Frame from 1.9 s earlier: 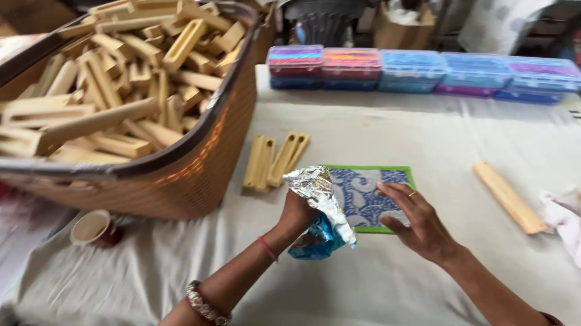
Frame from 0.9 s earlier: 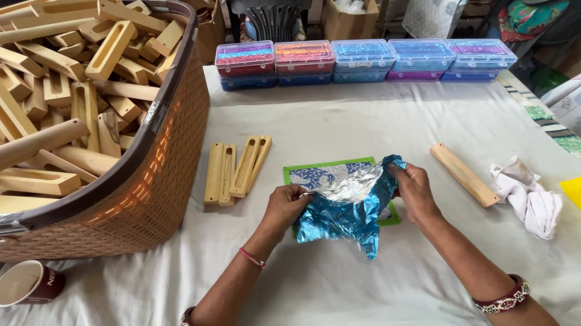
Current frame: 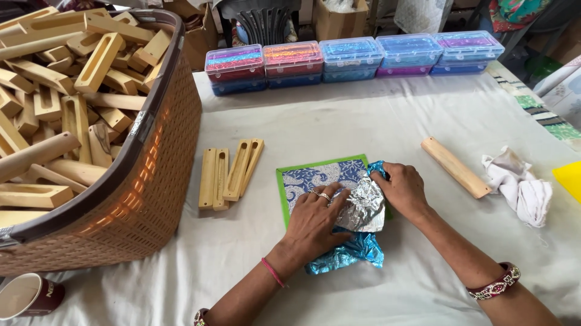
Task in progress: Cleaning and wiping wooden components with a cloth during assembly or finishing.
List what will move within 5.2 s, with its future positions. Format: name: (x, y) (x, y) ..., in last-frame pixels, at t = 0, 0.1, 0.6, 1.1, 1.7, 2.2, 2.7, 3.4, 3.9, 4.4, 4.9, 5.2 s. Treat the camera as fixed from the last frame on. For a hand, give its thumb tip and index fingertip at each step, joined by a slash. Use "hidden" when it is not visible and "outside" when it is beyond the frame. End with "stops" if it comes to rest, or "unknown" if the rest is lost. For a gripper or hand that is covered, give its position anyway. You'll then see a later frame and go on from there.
blue and silver foil sheet: (358, 219) (358, 220) (343, 204) (336, 213) (343, 218) (345, 205) (339, 201) (334, 205) (329, 207) (337, 205) stops
left hand: (352, 236)/(348, 190) (347, 236)/(351, 193) (312, 181)/(309, 191) (291, 179)/(284, 168) (345, 190)/(340, 168) (346, 193)/(330, 161) (340, 184)/(327, 158) (340, 188)/(326, 159) (338, 189)/(325, 160) (340, 187)/(328, 157) (334, 168)/(337, 152) (345, 162)/(346, 146)
right hand: (372, 173)/(387, 184) (372, 172)/(388, 183) (372, 169)/(382, 151) (332, 219)/(330, 182) (336, 220)/(340, 181) (381, 180)/(383, 161) (363, 200)/(382, 198) (345, 256)/(329, 240) (335, 223)/(329, 191) (353, 197)/(359, 168) stops

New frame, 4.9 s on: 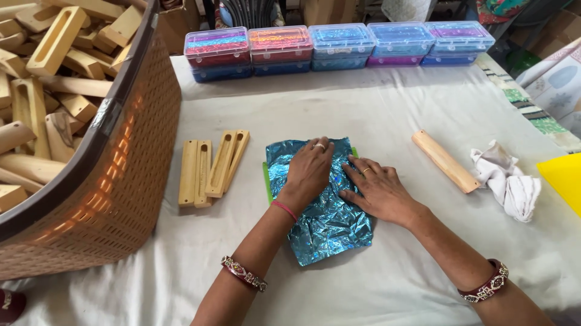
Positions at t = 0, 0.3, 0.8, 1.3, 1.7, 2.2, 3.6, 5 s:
blue and silver foil sheet: (325, 203) (324, 204) (324, 201) (320, 200) (319, 189) (375, 258) (343, 224) (343, 211)
left hand: (322, 164)/(326, 147) (334, 158)/(334, 141) (333, 155)/(331, 136) (334, 155)/(332, 137) (330, 150)/(330, 136) (350, 197)/(341, 173) (327, 190)/(321, 167) (330, 189)/(325, 162)
right hand: (342, 194)/(347, 164) (341, 194)/(345, 165) (368, 221)/(341, 187) (349, 242)/(344, 229) (347, 213)/(345, 205) (363, 186)/(363, 176) (333, 216)/(332, 174) (369, 235)/(346, 193)

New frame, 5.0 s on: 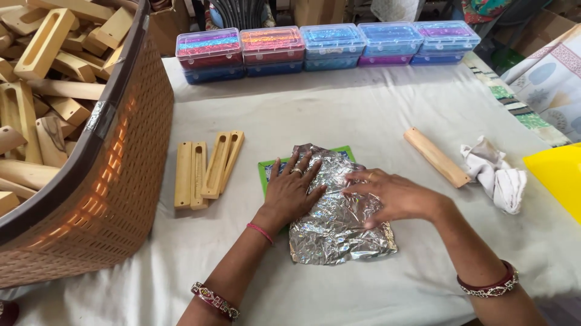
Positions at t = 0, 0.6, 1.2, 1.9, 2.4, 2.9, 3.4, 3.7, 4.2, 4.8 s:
rounded wooden piece: (437, 158) (431, 157) (414, 149) (319, 162) (323, 159) (319, 158) (318, 159) (319, 160) (321, 163) (330, 165)
left hand: (325, 186)/(319, 160) (322, 188)/(315, 162) (324, 186)/(317, 161) (325, 188)/(297, 149) (313, 192)/(278, 141) (314, 189)/(289, 149) (315, 188)/(284, 145) (315, 192)/(283, 144) (300, 163)/(295, 145) (299, 166)/(297, 148)
right hand: (365, 231)/(341, 190) (423, 159)/(436, 146) (412, 155)/(419, 137) (335, 173)/(325, 149) (333, 169)/(329, 149) (324, 167)/(322, 146) (326, 170)/(324, 144) (329, 171)/(325, 150) (329, 174)/(323, 150) (358, 166)/(355, 148)

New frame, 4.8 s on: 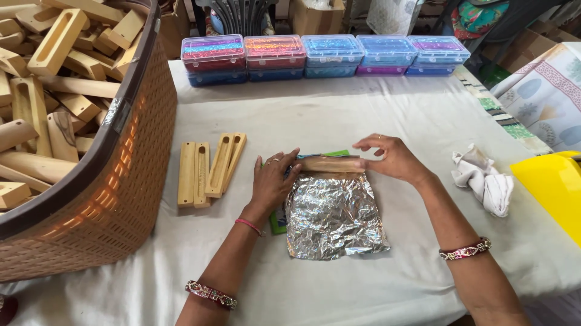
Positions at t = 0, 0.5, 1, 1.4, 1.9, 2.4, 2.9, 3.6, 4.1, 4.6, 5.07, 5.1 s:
blue and silver foil sheet: (334, 208) (335, 209) (335, 207) (336, 208) (334, 210) (341, 204) (340, 200) (339, 199) (337, 198) (334, 192) stops
rounded wooden piece: (330, 165) (330, 167) (329, 174) (332, 176) (329, 183) hidden hidden hidden hidden hidden hidden hidden
left hand: (299, 167)/(297, 150) (302, 164)/(295, 143) (301, 173)/(303, 166) (303, 174)/(304, 169) (311, 173)/(300, 157) (310, 185)/(304, 167) (304, 189)/(298, 152) (311, 180)/(308, 165) (310, 179)/(301, 164) (308, 185)/(302, 167) (291, 156)/(288, 156) (287, 152)/(286, 154)
right hand: (356, 168)/(353, 151) (352, 164)/(348, 156) (351, 174)/(353, 168) (348, 168)/(348, 158) (345, 182)/(347, 165) (347, 182)/(345, 161) (348, 177)/(345, 160) (347, 173)/(344, 160) (346, 180)/(344, 162) (343, 181)/(345, 164) (342, 179)/(340, 162) (342, 179)/(340, 162)

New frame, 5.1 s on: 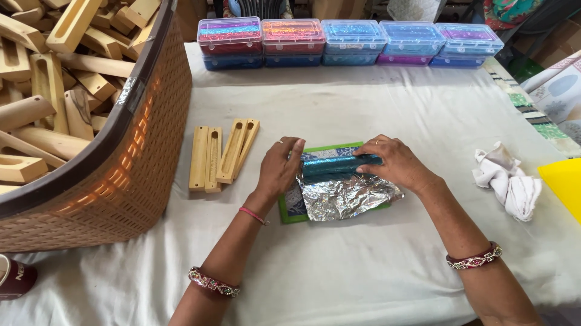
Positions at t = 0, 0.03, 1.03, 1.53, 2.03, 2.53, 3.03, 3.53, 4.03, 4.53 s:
blue and silver foil sheet: (345, 184) (345, 184) (341, 180) (339, 178) (337, 170) (337, 167) (337, 169) (329, 168) (332, 170) (334, 168)
left hand: (307, 146)/(303, 146) (303, 141)/(301, 144) (323, 167)/(312, 152) (322, 177)/(315, 161) (319, 175)/(316, 156) (318, 168)/(314, 148) (311, 166)/(316, 159) (306, 145)/(303, 145) (318, 171)/(309, 163) (317, 178)/(310, 162)
right hand: (358, 172)/(357, 155) (358, 173)/(356, 154) (357, 170)/(353, 156) (356, 174)/(351, 155) (355, 167)/(351, 152) (349, 171)/(351, 156) (346, 176)/(352, 158) (346, 181)/(346, 158) (348, 175)/(346, 159) (347, 180)/(349, 161)

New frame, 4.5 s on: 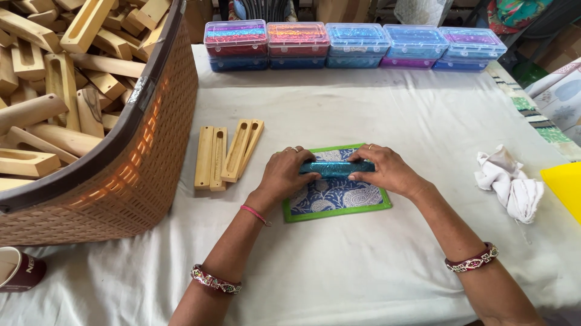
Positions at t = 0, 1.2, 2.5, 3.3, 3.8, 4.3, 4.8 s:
blue and silver foil sheet: (336, 168) (336, 168) (339, 166) (329, 115) (328, 108) (329, 108) (325, 98)
left hand: (319, 178)/(313, 162) (318, 182)/(312, 165) (313, 178)/(311, 162) (309, 157)/(296, 130) (307, 163)/(302, 152) stops
right hand: (349, 181)/(351, 162) (354, 176)/(351, 161) (362, 182)/(354, 156) (356, 125)/(356, 115) (356, 106)/(353, 104) (350, 121)/(350, 107) (349, 108)/(349, 93)

